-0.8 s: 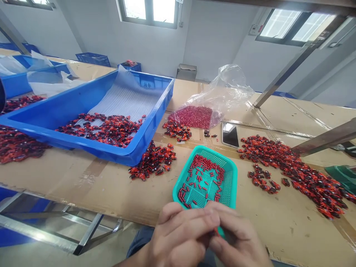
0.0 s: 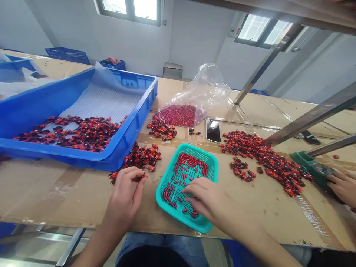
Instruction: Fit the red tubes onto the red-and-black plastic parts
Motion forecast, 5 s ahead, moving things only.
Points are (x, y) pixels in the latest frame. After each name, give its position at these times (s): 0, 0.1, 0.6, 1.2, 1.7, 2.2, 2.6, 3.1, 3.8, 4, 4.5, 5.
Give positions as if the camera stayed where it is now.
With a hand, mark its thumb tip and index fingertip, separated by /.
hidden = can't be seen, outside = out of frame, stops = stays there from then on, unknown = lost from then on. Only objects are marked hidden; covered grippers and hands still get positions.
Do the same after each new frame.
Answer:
red-and-black plastic part: (142, 177) (145, 180) (162, 211) (169, 220) (171, 231) (202, 239) (234, 170) hidden hidden hidden hidden hidden
red-and-black plastic part: hidden hidden hidden hidden hidden hidden hidden (146, 175) (161, 210) (165, 214) (172, 214) (175, 216)
left hand: (142, 178)/(146, 172) (144, 183)/(149, 172) (166, 213)/(160, 201) (162, 216)/(171, 208) (167, 233)/(175, 226) (183, 231)/(192, 226) (146, 171)/(156, 170) (147, 177)/(154, 171) (161, 212)/(163, 203) (166, 215)/(168, 209) (167, 214)/(175, 212) (167, 216)/(176, 221)
right hand: (190, 196)/(185, 196) (183, 201)/(179, 203) (183, 209)/(181, 213) (171, 226)/(175, 228) (172, 241)/(174, 229) (201, 222)/(192, 212) (231, 166)/(233, 166) (195, 197)/(190, 199) (196, 198)/(192, 197) (196, 200)/(191, 201) (180, 223)/(185, 233) (182, 221)/(190, 232)

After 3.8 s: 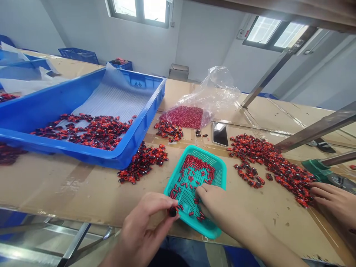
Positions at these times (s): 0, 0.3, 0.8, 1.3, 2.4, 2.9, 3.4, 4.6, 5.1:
red-and-black plastic part: (173, 211) (178, 216) (184, 216) (186, 219) (198, 247) (208, 212) (248, 183) (245, 193) (245, 193)
red-and-black plastic part: hidden hidden hidden hidden hidden hidden hidden (187, 220) (204, 243)
left hand: (171, 213)/(175, 204) (177, 216)/(181, 211) (177, 215)/(187, 214) (178, 218)/(187, 223) unknown
right hand: (202, 201)/(198, 199) (203, 203)/(198, 204) (190, 226)/(195, 236) (192, 223)/(201, 236) (192, 261)/(189, 262) (212, 206)/(201, 208) (238, 180)/(238, 176) (186, 228)/(191, 225) (197, 257)/(191, 247)

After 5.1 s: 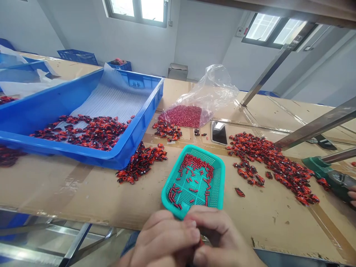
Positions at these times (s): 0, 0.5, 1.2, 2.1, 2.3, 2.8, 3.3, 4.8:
red-and-black plastic part: (199, 242) (231, 181) hidden hidden hidden hidden hidden hidden
red-and-black plastic part: hidden hidden (163, 156) (169, 208) (174, 225) (183, 251) hidden hidden
small red tube: hidden hidden hidden (189, 210) (184, 230) hidden hidden hidden
right hand: (191, 256)/(187, 246) (227, 181)/(226, 178) (195, 180)/(187, 176) (194, 210)/(189, 209) (189, 245)/(187, 233) outside/(174, 234) unknown

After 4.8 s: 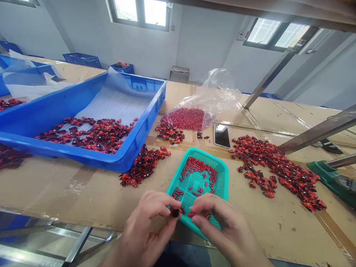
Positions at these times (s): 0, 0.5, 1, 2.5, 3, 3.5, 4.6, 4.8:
red-and-black plastic part: (175, 212) (185, 229) (209, 233) hidden hidden hidden hidden hidden
red-and-black plastic part: hidden hidden hidden (176, 216) (186, 233) (204, 243) hidden hidden
left hand: (170, 212)/(171, 217) (179, 228)/(175, 259) unknown
right hand: (191, 212)/(191, 214) (179, 240)/(184, 226) (207, 239)/(193, 223) (196, 214)/(194, 218) (185, 235)/(199, 239) (197, 250)/(184, 249) (232, 162)/(231, 163) (251, 163)/(253, 159)

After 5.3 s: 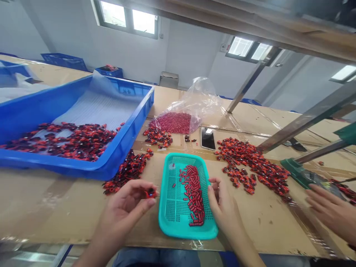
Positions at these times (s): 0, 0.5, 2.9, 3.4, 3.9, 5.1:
red-and-black plastic part: (151, 194) (157, 236) hidden hidden hidden hidden
red-and-black plastic part: hidden hidden hidden (149, 160) (149, 193) (171, 265)
left hand: (157, 197)/(153, 189) (163, 245)/(159, 228) (137, 170)/(141, 169) (151, 162)/(152, 162) (153, 194)/(141, 201) unknown
right hand: (209, 185)/(207, 182) (193, 191)/(189, 194) unknown

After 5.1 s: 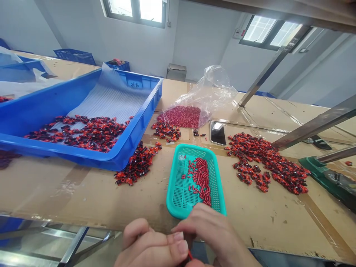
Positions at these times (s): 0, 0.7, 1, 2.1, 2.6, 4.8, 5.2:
red-and-black plastic part: (185, 254) (190, 250) (222, 242) hidden hidden hidden hidden
red-and-black plastic part: hidden hidden hidden (158, 199) (164, 213) (191, 257) (212, 208)
right hand: outside/(179, 245) (191, 266)/(180, 255) (227, 254)/(200, 235) (203, 180)/(201, 185) (203, 181)/(201, 184) outside/(179, 260) (215, 207)/(202, 200)

